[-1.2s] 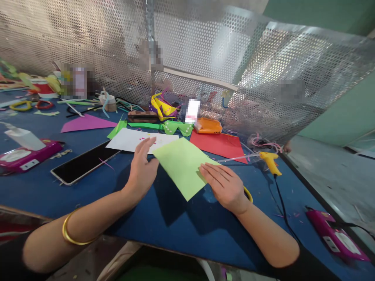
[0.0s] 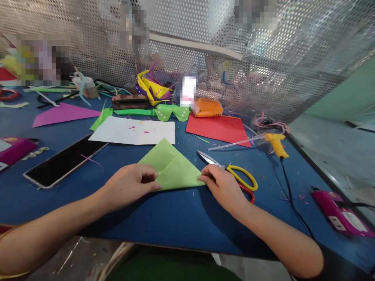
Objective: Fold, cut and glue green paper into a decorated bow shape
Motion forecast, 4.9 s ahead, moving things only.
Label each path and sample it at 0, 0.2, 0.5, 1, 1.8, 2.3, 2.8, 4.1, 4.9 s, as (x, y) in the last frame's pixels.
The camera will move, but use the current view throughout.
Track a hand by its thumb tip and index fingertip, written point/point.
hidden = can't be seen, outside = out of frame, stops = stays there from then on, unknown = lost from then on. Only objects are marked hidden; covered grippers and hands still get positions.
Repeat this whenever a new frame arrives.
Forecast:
left hand: (161, 183)/(151, 190) (171, 180)/(162, 182) (173, 167)/(163, 177) (170, 166)/(164, 173) (173, 161)/(167, 165) (174, 160)/(168, 164) (174, 161)/(171, 160) (193, 215)/(196, 178) (190, 216)/(190, 175)
right hand: (201, 176)/(204, 180) (200, 177)/(202, 180) (200, 176)/(203, 178) (209, 175)/(209, 180) (210, 178)/(209, 177) (211, 178)/(209, 176) (211, 178)/(209, 178) (212, 178)/(216, 183) (203, 207)/(195, 183)

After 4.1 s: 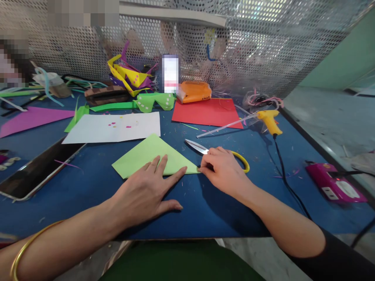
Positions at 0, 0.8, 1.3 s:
left hand: (182, 206)/(184, 169) (180, 208)/(177, 167) (155, 206)/(153, 172)
right hand: (201, 167)/(205, 172) (191, 198)/(182, 175) (187, 194)/(180, 176)

